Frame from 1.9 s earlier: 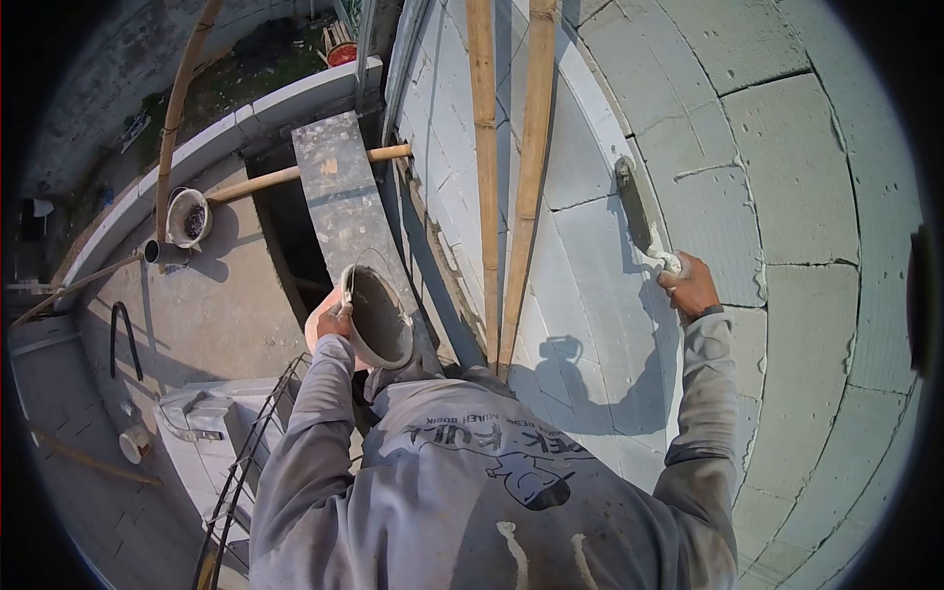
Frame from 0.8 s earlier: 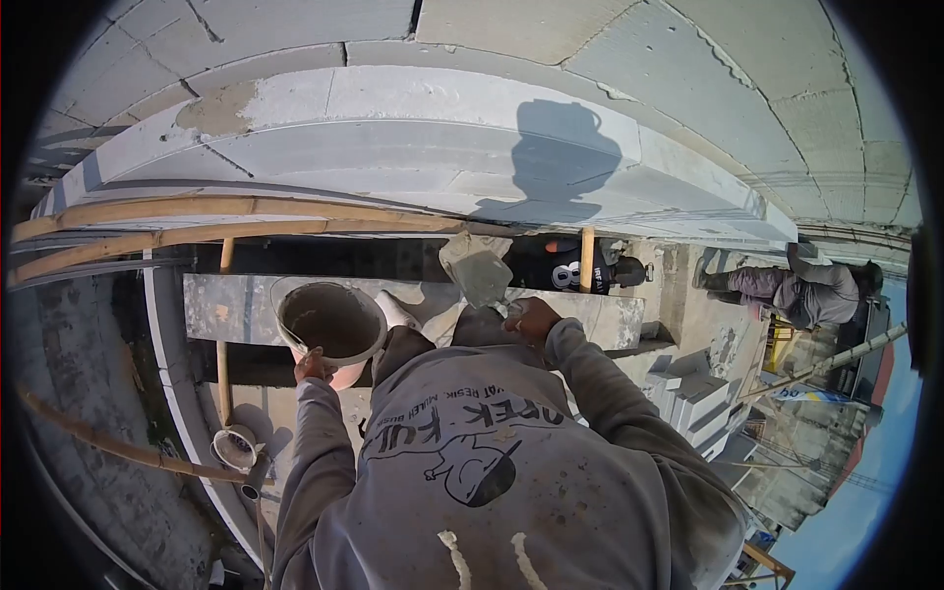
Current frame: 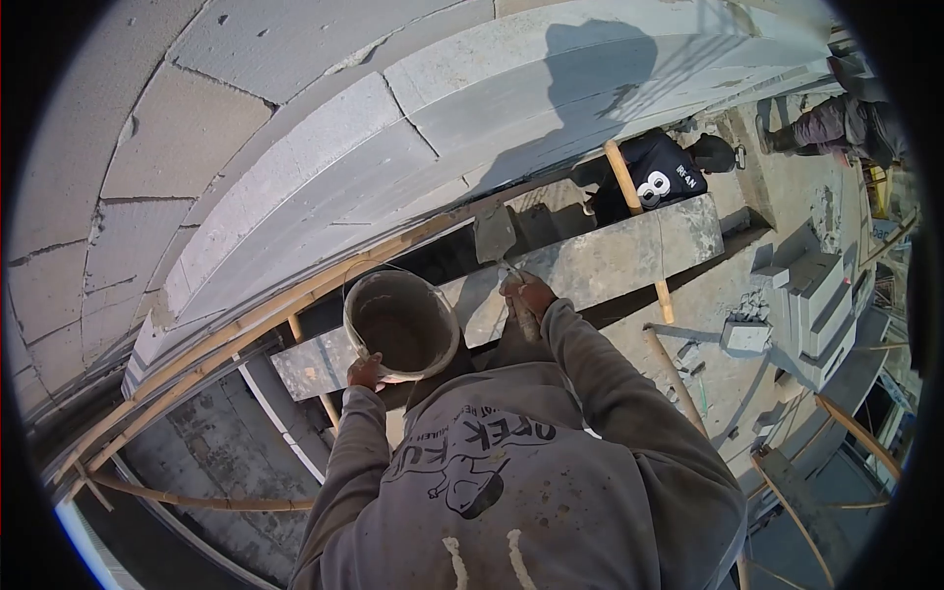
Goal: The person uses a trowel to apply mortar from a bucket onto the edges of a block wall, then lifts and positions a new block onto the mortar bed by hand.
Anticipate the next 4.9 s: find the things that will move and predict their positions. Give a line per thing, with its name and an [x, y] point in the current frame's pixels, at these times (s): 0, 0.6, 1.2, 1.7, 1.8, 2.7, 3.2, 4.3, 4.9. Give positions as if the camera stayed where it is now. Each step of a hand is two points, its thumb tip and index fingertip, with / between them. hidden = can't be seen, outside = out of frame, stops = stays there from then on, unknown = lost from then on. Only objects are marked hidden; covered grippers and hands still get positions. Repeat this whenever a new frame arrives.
pink mortar bucket: [400, 326] [379, 342] [375, 340] [395, 334] [392, 335] [394, 327] [392, 323] [401, 319] [400, 321]
mortar trowel: [499, 243] [434, 228] [440, 232] [443, 221] [439, 209] [446, 213] [445, 217] [455, 210] [460, 213]
left hand: [376, 353]/[374, 358] [349, 358]/[348, 356] [345, 357]/[340, 360] [369, 349]/[365, 348] [368, 350]/[364, 349] [371, 344]/[367, 339] stops
right hand: [503, 292]/[505, 287] [416, 239]/[428, 237] [422, 256]/[442, 250] [432, 265]/[444, 254] [423, 247]/[440, 239] [431, 247]/[444, 241] [425, 242]/[435, 238] [442, 244]/[447, 240] [449, 243]/[454, 243]

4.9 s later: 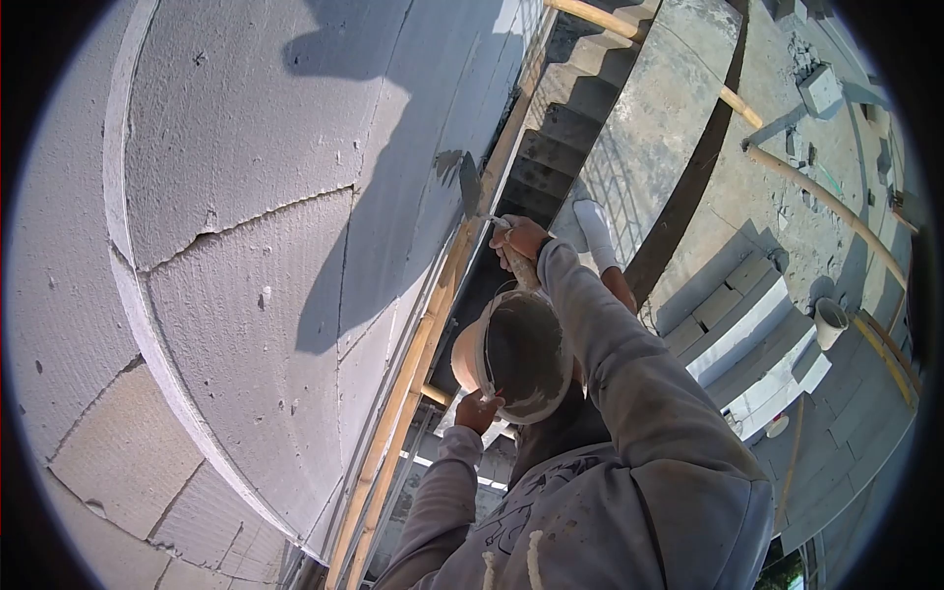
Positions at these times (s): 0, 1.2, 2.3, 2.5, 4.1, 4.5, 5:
pink mortar bucket: [515, 357] [522, 355] [580, 282] [608, 245] [774, 90] [837, 87] [783, 40]
mortar trowel: [474, 198] [449, 215] [665, 175] [712, 173] [838, 255] [825, 261] [846, 213]
left hand: [501, 401]/[493, 392] [511, 392]/[502, 388] [519, 338]/[522, 345] [531, 311]/[536, 309] [759, 52]/[753, 54] [826, 54]/[818, 50] [780, 16]/[767, 14]
right hand: [493, 241]/[499, 235] [453, 254]/[457, 256] [736, 231]/[732, 216] [798, 262]/[796, 243] [890, 339]/[884, 334] [870, 289]/[863, 290] [879, 238]/[877, 234]

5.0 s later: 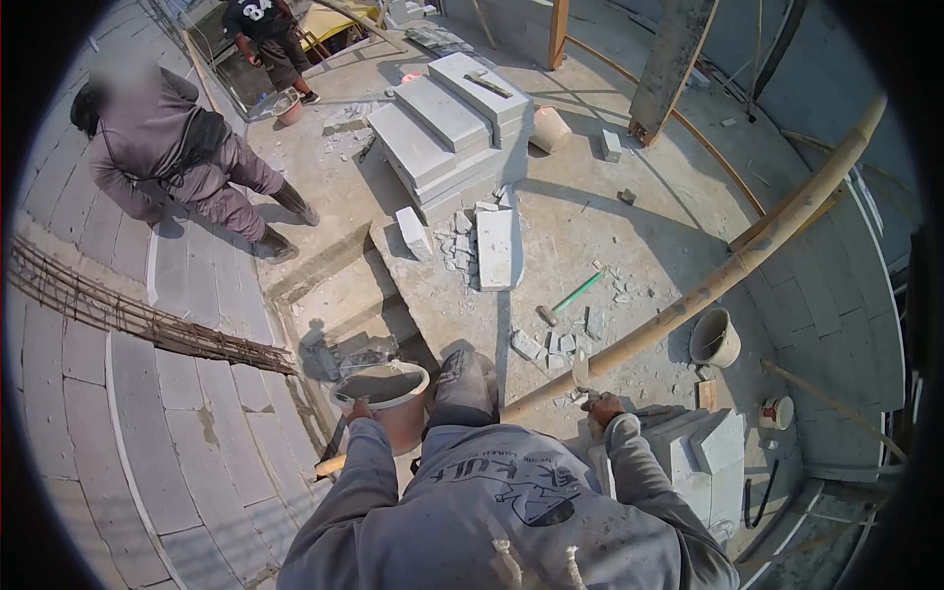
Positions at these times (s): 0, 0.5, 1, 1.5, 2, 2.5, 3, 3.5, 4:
pink mortar bucket: [385, 400] [382, 254] [416, 153] [527, 41] [586, 27] [578, 11] outside outside outside
mortar trowel: [581, 375] [544, 262] [458, 125] [448, 101] [448, 101] [448, 101] [448, 101] [448, 101] hidden
left hand: [359, 396]/[360, 400] [365, 260]/[361, 268] [391, 160]/[393, 164] [495, 35]/[495, 38] [560, 19]/[562, 24] [561, 10]/[560, 14] [548, 7]/[547, 12] outside outside
right hand: [589, 412]/[589, 402] [540, 255]/[555, 256] [469, 99]/[480, 100] [569, 49]/[566, 61] [614, 23]/[614, 29] outside outside outside outside

